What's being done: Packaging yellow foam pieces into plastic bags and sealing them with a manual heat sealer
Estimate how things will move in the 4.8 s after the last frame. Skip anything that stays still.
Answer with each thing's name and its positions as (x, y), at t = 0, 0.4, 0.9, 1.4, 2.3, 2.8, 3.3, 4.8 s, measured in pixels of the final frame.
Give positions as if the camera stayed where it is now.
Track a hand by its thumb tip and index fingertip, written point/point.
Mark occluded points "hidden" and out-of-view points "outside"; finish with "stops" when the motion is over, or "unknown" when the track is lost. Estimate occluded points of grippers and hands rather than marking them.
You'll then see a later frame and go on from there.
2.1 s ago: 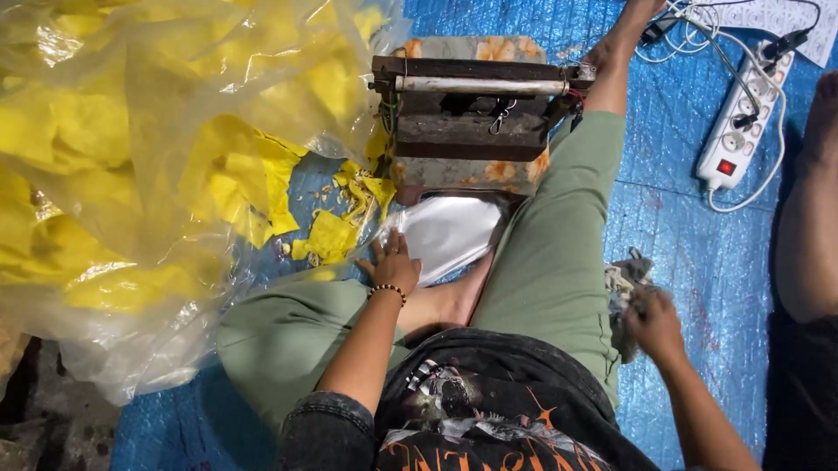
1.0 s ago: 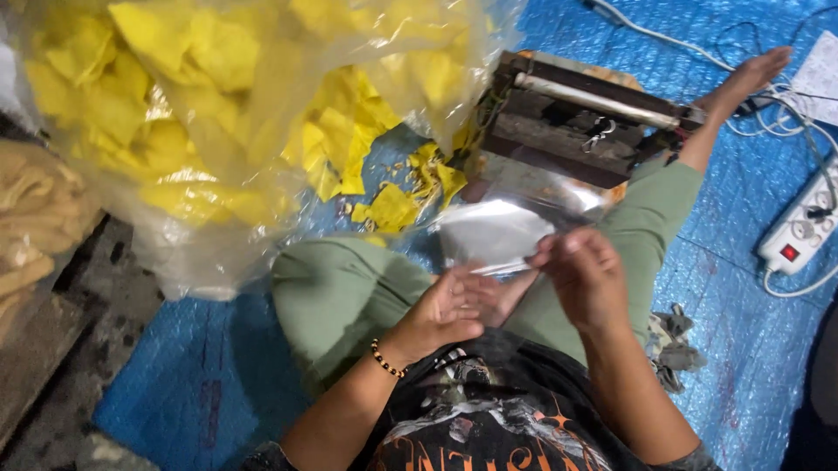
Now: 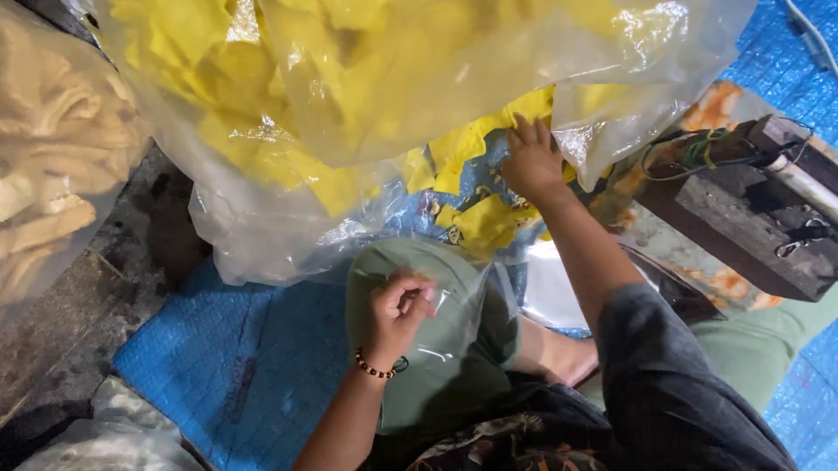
small clear plastic bag: (452, 311) (471, 309) (570, 361) (587, 399) (623, 411) (597, 374) (499, 354) (535, 436)
yellow foam piece: hidden (543, 217) (636, 355) (691, 432) (684, 436) (611, 380) (491, 381) (518, 445)
yellow foam piece: (484, 222) (484, 222) (484, 222) (484, 222) (484, 222) (484, 222) (493, 222) (549, 423)
left hand: (429, 291)/(432, 284) (422, 293)/(427, 279) (547, 335)/(559, 364) (566, 351)/(582, 345) (603, 382)/(648, 368) (614, 446)/(630, 397) (465, 389)/(473, 316) (541, 440)/(547, 385)
right hand: (504, 163)/(510, 133) (592, 238)/(598, 215) (710, 399)/(723, 386) outside outside (635, 402)/(645, 404) (510, 223)/(512, 192) (561, 419)/(547, 415)

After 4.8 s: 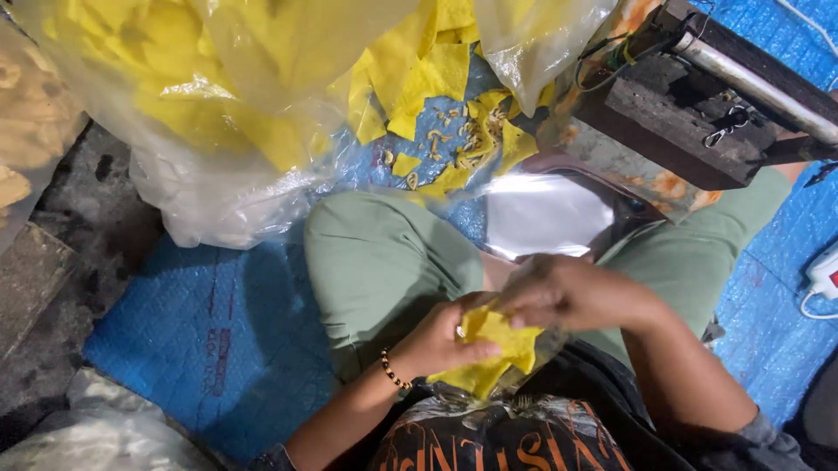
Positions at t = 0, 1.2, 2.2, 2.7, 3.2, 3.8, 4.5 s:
small clear plastic bag: (495, 351) (521, 342) (542, 305) (562, 296) (589, 294) (686, 251) (666, 159)
yellow foam piece: (479, 361) (505, 354) (524, 340) (543, 328) (581, 312) (678, 266) (640, 187)
yellow foam piece: (504, 334) (568, 298) (546, 288) (557, 289) (588, 289) (690, 247) (691, 142)
left hand: (499, 352)/(503, 303) (506, 333)/(523, 291) (539, 285)/(542, 254) (535, 260)/(552, 244) (534, 252)/(548, 238) (644, 208)/(642, 208) (664, 75)/(661, 78)
right hand: (509, 322)/(497, 321) (596, 297)/(571, 276) (608, 275)/(608, 246) (643, 258)/(636, 244) (679, 283)/(667, 279) (764, 255)/(762, 259) (769, 140)/(763, 143)

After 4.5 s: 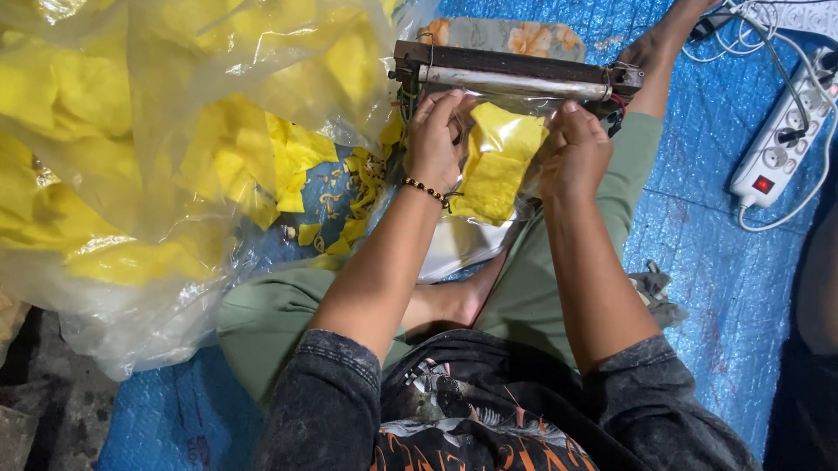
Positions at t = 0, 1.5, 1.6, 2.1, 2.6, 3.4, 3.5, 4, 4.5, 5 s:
small clear plastic bag: (500, 154) (440, 277) (434, 279) (470, 329) hidden hidden hidden hidden hidden hidden
yellow foam piece: (491, 186) (444, 309) (441, 311) (481, 342) hidden hidden hidden hidden hidden hidden
yellow foam piece: (507, 135) (436, 260) (426, 262) (450, 315) hidden hidden hidden hidden hidden hidden
small clear plastic bag: hidden hidden hidden hidden (455, 239) (455, 239) (455, 241) (455, 283) (442, 322) (300, 327)
grey rag: (655, 296) (655, 296) (655, 296) (655, 296) (655, 296) (647, 303) (650, 305) (660, 316) stops
left hand: (456, 91)/(455, 95) (416, 270)/(403, 217) (409, 270)/(396, 234) (295, 283)/(301, 256) (335, 270)/(345, 260) (435, 252)/(423, 221) (425, 251)/(431, 227) (418, 291)/(418, 263) (431, 366)/(424, 274) (293, 346)/(294, 339)
right hand: (575, 105)/(573, 109) (481, 299)/(490, 246) (470, 302)/(474, 267) (492, 301)/(476, 298) (587, 220)/(578, 196) (622, 310)/(626, 303) (618, 317)/(624, 302) (659, 255)/(672, 243) (495, 256)/(499, 263) (357, 197)/(356, 183)

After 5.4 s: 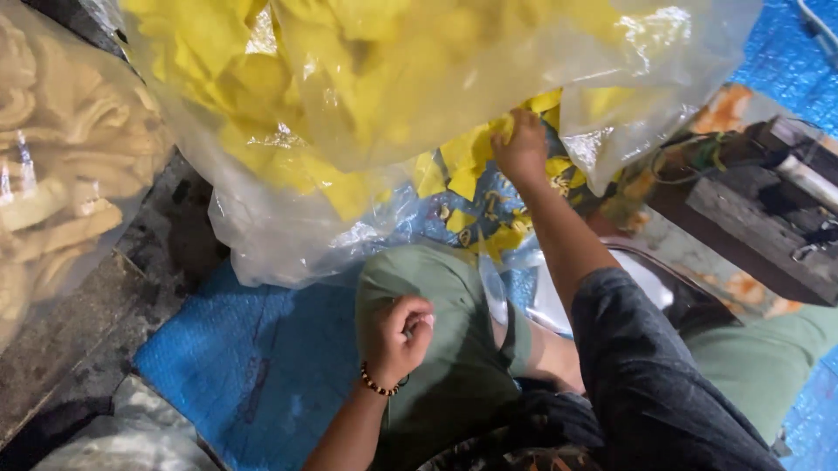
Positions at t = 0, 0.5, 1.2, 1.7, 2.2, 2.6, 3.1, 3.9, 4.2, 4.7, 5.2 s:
small clear plastic bag: (465, 294) (465, 300) (467, 313) (483, 370) (618, 461) outside (672, 463) (672, 457) outside (654, 454) (518, 405)
yellow foam piece: hidden hidden (527, 229) (632, 317) (697, 353) (663, 395) (670, 399) (713, 434) (699, 430) (621, 412) (511, 416)
left hand: (424, 319)/(431, 312) (428, 321)/(434, 319) (420, 291)/(405, 259) (450, 310)/(454, 281) (544, 353)/(581, 341) (573, 361)/(597, 366) (584, 364)/(616, 363) (598, 378)/(622, 357) (601, 393)/(631, 348) (602, 411)/(638, 352) (489, 422)/(497, 393)
right hand: (493, 138)/(511, 116) (477, 143)/(485, 134) (548, 225)/(548, 221) (662, 340)/(667, 293) (751, 374)/(747, 343) (717, 417)/(718, 364) (708, 423)/(725, 391) (752, 459)/(763, 445) (749, 455)/(752, 447) (609, 455)/(643, 406) (572, 286)/(561, 285)

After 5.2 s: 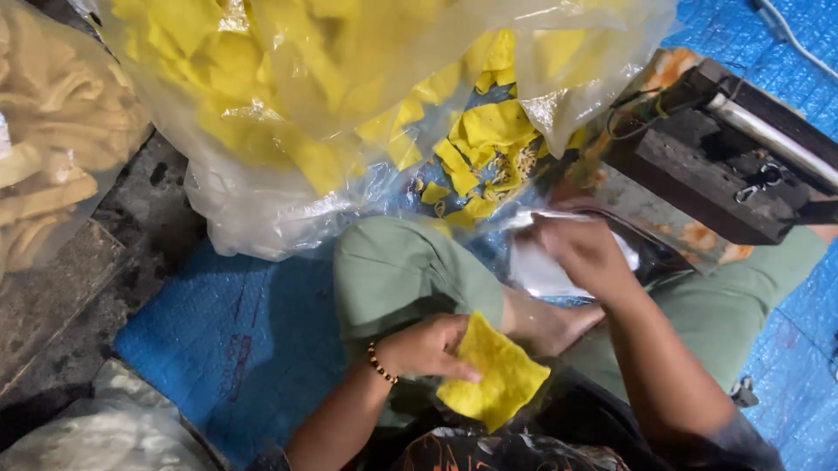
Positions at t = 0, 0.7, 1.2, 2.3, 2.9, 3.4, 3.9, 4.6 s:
small clear plastic bag: (495, 356) (447, 260) (551, 310) (615, 395) (632, 419) (645, 365) (634, 334) (734, 249)
yellow foam piece: (492, 373) (450, 273) (543, 325) (593, 398) (623, 434) (639, 381) (625, 340) (721, 261)
yellow foam piece: (495, 124) (517, 138) (659, 208) (597, 374) (592, 406) (614, 360) (606, 325) (700, 248)
left hand: (471, 380)/(478, 353) (440, 279)/(434, 250) (526, 334)/(520, 259) (608, 365)/(609, 348) (638, 376)/(639, 342) (619, 324)/(634, 308) (595, 295)/(604, 268) (739, 191)/(731, 199)
right hand: (541, 242)/(532, 244) (506, 157)/(505, 141) (734, 245)/(732, 236) (663, 387)/(657, 372) (672, 391)/(681, 395) (724, 342)/(700, 326) (710, 333)/(728, 331) outside

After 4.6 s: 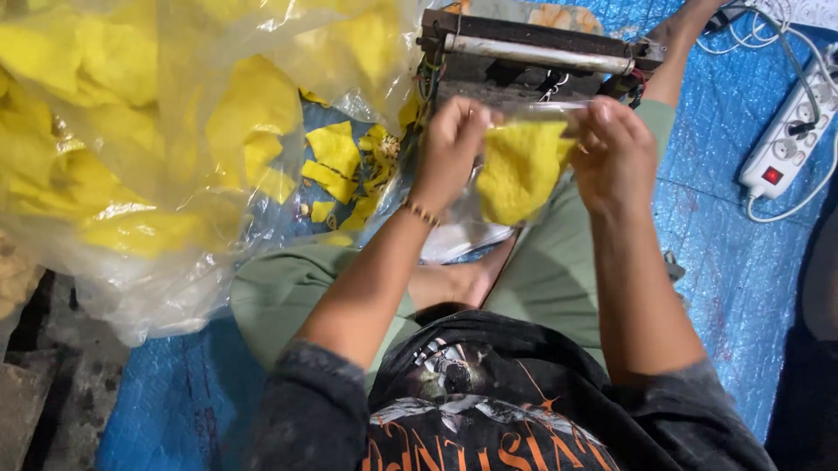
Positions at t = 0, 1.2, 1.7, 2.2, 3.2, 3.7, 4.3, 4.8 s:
small clear plastic bag: (524, 160) (480, 252) (435, 281) hidden hidden hidden hidden hidden
yellow foam piece: (520, 174) (480, 264) (456, 278) hidden hidden hidden hidden hidden
yellow foam piece: (524, 166) (481, 257) (435, 281) hidden hidden hidden hidden hidden
small clear plastic bag: hidden hidden (464, 218) (464, 218) (457, 227) (401, 260) (269, 306) (240, 271)
bunch of yellow foam pieces: hidden hidden hidden hidden hidden hidden (325, 88) (384, 93)
left hand: (487, 113)/(491, 121) (455, 205)/(463, 203) (391, 248)/(399, 236) (421, 222)/(428, 206) (455, 241)/(471, 228) (409, 287)/(392, 243) (287, 304)/(267, 287) (274, 301)/(278, 276)
right hand: (603, 109)/(603, 106) (523, 208)/(521, 210) (466, 300)/(464, 251) (707, 149)/(684, 99) (493, 237)/(493, 196) (448, 234)/(451, 234) (349, 118)/(367, 84) (310, 88)/(314, 53)

